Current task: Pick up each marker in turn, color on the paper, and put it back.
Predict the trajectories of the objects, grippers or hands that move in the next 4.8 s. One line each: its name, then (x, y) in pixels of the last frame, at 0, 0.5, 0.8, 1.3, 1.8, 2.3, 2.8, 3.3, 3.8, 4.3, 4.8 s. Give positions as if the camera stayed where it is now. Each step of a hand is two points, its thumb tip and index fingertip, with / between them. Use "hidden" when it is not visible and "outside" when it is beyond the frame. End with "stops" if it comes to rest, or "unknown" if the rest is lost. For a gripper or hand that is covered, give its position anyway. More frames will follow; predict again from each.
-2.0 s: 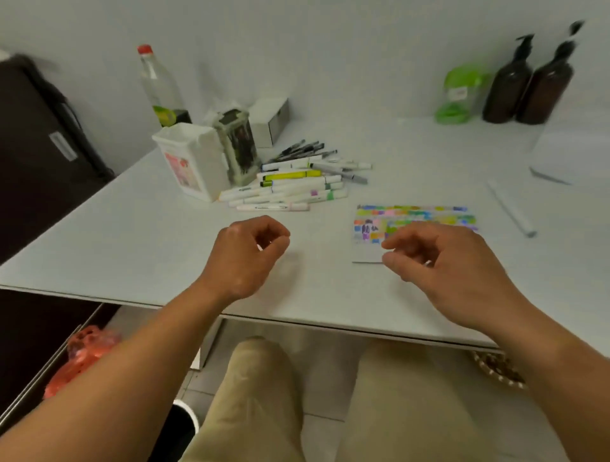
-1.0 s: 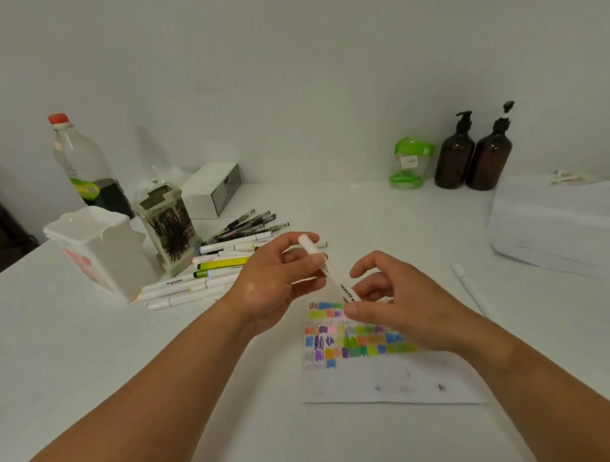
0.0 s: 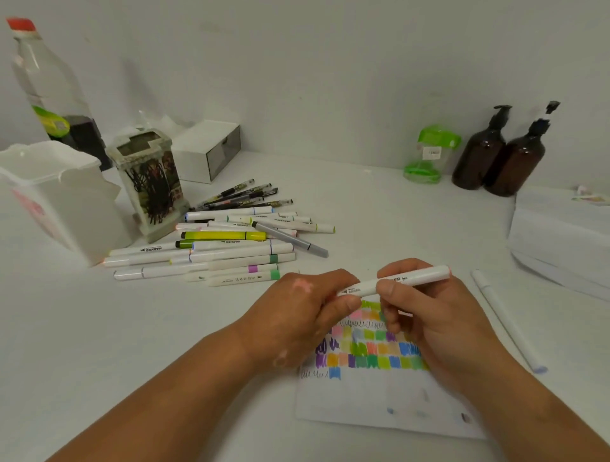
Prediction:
white marker with coral ends: (386, 284) (421, 289) (409, 305) (401, 312) (402, 308) (407, 307) (449, 276) (424, 280) (416, 280) (388, 323) (473, 296)
white highlighter with light green band: (248, 279) (248, 279) (248, 279) (248, 279) (248, 279) (248, 279) (248, 279) (248, 279) (248, 279) (248, 279) (276, 271)
paper with colored swatches: (383, 367) (374, 331) stops
left hand: (362, 297)/(365, 288) (350, 376)/(350, 298) (349, 358)/(346, 291) (349, 358)/(345, 291) (348, 359)/(346, 292) (347, 359)/(345, 292) (322, 276)/(329, 263) (350, 296)/(355, 278) (352, 289)/(359, 272) (336, 297)/(345, 269) (294, 281)/(296, 269)
right hand: (378, 287)/(372, 283) (390, 302)/(375, 297) (364, 312)/(365, 313) (356, 323)/(360, 325) (360, 318)/(363, 321) (363, 318)/(368, 324) (406, 279)/(407, 283) (399, 281)/(396, 282) (395, 280)/(385, 278) (386, 331)/(380, 318) (466, 288)/(479, 295)

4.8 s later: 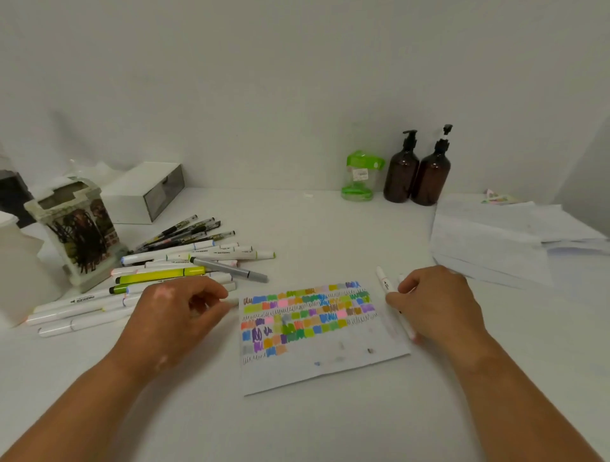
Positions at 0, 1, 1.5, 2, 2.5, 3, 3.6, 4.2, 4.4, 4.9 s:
white marker with coral ends: (394, 299) (386, 309) stops
white highlighter with light green band: (192, 302) (250, 280) (255, 277) (262, 310) (315, 307) (286, 339) (289, 338) (296, 335) (326, 302) (330, 288)
paper with colored swatches: (316, 333) (316, 333) (316, 333) (316, 333) (316, 333) (291, 343) (298, 342) stops
left hand: (230, 310)/(230, 298) (234, 304)/(238, 306) (279, 300)/(281, 290) (271, 314)/(282, 315) (284, 401)/(284, 328) (279, 391)/(274, 318) (280, 389)/(275, 318) (279, 390)/(273, 315) (253, 313)/(252, 282) (252, 305)/(251, 302)
right hand: (390, 293)/(400, 297) (294, 332)/(297, 331) (288, 318)/(296, 311) (300, 303)/(299, 299) (320, 308)/(305, 310) (279, 349)/(278, 349) (282, 347)/(281, 351) (286, 347)/(283, 349) (309, 311)/(310, 314) (324, 291)/(323, 297)

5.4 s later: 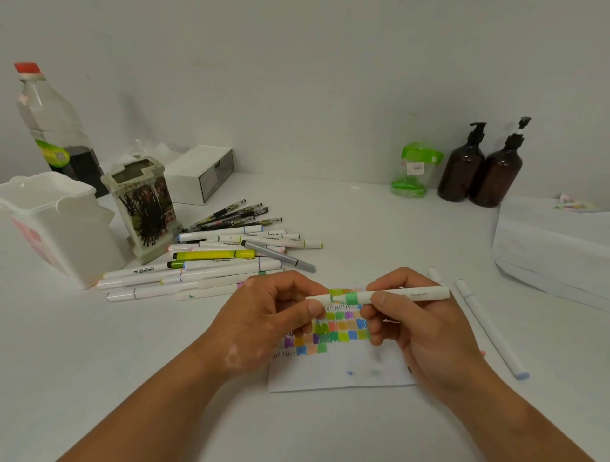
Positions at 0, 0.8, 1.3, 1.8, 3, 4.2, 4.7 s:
white highlighter with light green band: (389, 296) (363, 325) (437, 315) hidden (416, 295) stops
white marker with violet ends: (231, 271) (231, 271) (231, 271) (231, 271) (312, 308) (380, 308) (384, 319)
left hand: (319, 304)/(327, 298) (316, 299)/(328, 298) (304, 300)/(307, 300) (252, 275)/(258, 265) (329, 306)/(306, 293) (342, 362)/(334, 304) (335, 372)/(323, 317)
right hand: (374, 296)/(369, 297) (375, 315)/(356, 312) (422, 302)/(437, 310) (372, 307)/(385, 310) (331, 342)/(339, 316) (365, 306)/(368, 316) (340, 332)/(339, 333)

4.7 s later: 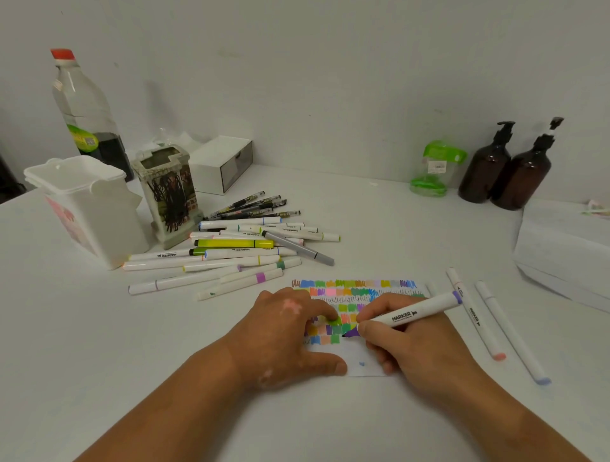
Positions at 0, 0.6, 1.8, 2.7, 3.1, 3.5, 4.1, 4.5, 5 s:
white marker with violet ends: (405, 314) (402, 319) (438, 291) (407, 301) (385, 311) (429, 318) (436, 291) stops
white highlighter with magenta band: (240, 285) (240, 285) (240, 285) (240, 285) (240, 285) (240, 285) (251, 285) (256, 285) (325, 283)
left hand: (353, 364)/(341, 310) (351, 365)/(340, 309) (317, 287)/(320, 275) (340, 300)/(358, 304) (323, 288)/(334, 283) (329, 297)/(334, 273) (277, 277)/(281, 268) (250, 278)/(256, 261) (312, 276)/(316, 247)
right hand: (358, 325)/(358, 326) (357, 331)/(357, 331) (402, 292)/(395, 292) (368, 309)/(376, 301) (439, 271)/(361, 292) (406, 308)/(410, 301) (411, 305)/(421, 302) (379, 335)/(383, 330) (361, 327)/(364, 316)

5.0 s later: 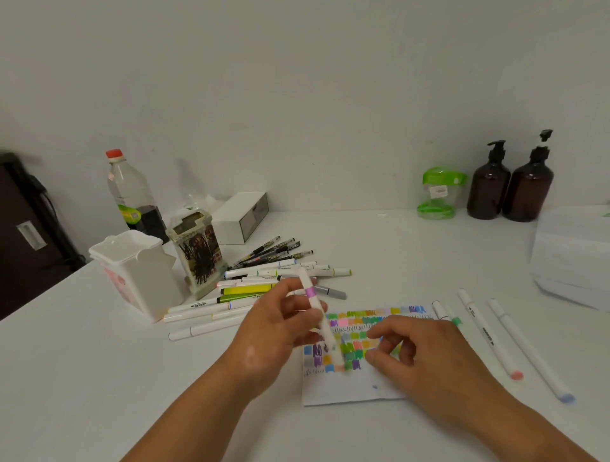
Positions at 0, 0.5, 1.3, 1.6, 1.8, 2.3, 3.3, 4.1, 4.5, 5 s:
white highlighter with magenta band: (321, 317) (342, 327) (364, 339) (387, 342) (384, 347) (383, 351) (402, 323) (379, 327) (361, 333) (344, 346)
left hand: (319, 311)/(319, 285) (323, 334)/(323, 314) (368, 358)/(362, 336) (366, 388)/(352, 342) (366, 386)/(354, 343) (364, 385)/(352, 344) (306, 315)/(320, 319) (344, 342)/(335, 343) (344, 341)/(343, 340) (330, 332)/(338, 322)
right hand: (367, 355)/(368, 345) (377, 334)/(375, 329) (370, 338)/(377, 344) (371, 352)/(368, 355) (369, 356)/(368, 357) (371, 361)/(367, 362) (383, 325)/(390, 332) (386, 327)/(381, 324) (377, 331)/(367, 325) (383, 332)/(361, 332)

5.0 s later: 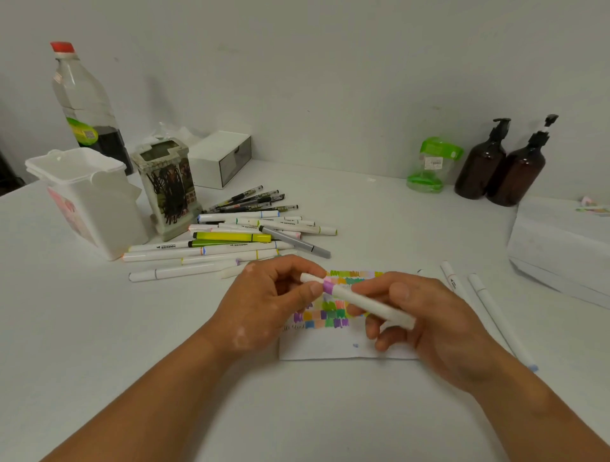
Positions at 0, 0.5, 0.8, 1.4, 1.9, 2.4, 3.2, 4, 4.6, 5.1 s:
white highlighter with magenta band: (358, 300) (464, 302) (463, 307) stops
white highlighter with dark green band: (234, 272) (234, 272) (234, 272) (264, 266) (326, 269) (343, 283) (390, 297) (367, 320) (368, 320) (370, 316)
paper with colored swatches: (348, 315) (368, 313) (354, 314) (342, 344) (347, 347) (347, 347) (347, 347) (324, 322) stops
left hand: (320, 288)/(328, 278) (342, 337)/(337, 300) (321, 331)/(323, 305) (249, 265)/(256, 252) (310, 283)/(323, 265) (302, 283)/(300, 269) (344, 358)/(337, 295) (334, 360)/(324, 301) stops
right hand: (383, 291)/(354, 290) (447, 284)/(449, 282) (442, 277)/(450, 276) (353, 367)/(353, 352) (342, 321)/(352, 312) (365, 297)/(375, 285) (369, 305)/(376, 308) (335, 326)/(334, 328) (336, 327)/(334, 330) (338, 320)/(340, 324)

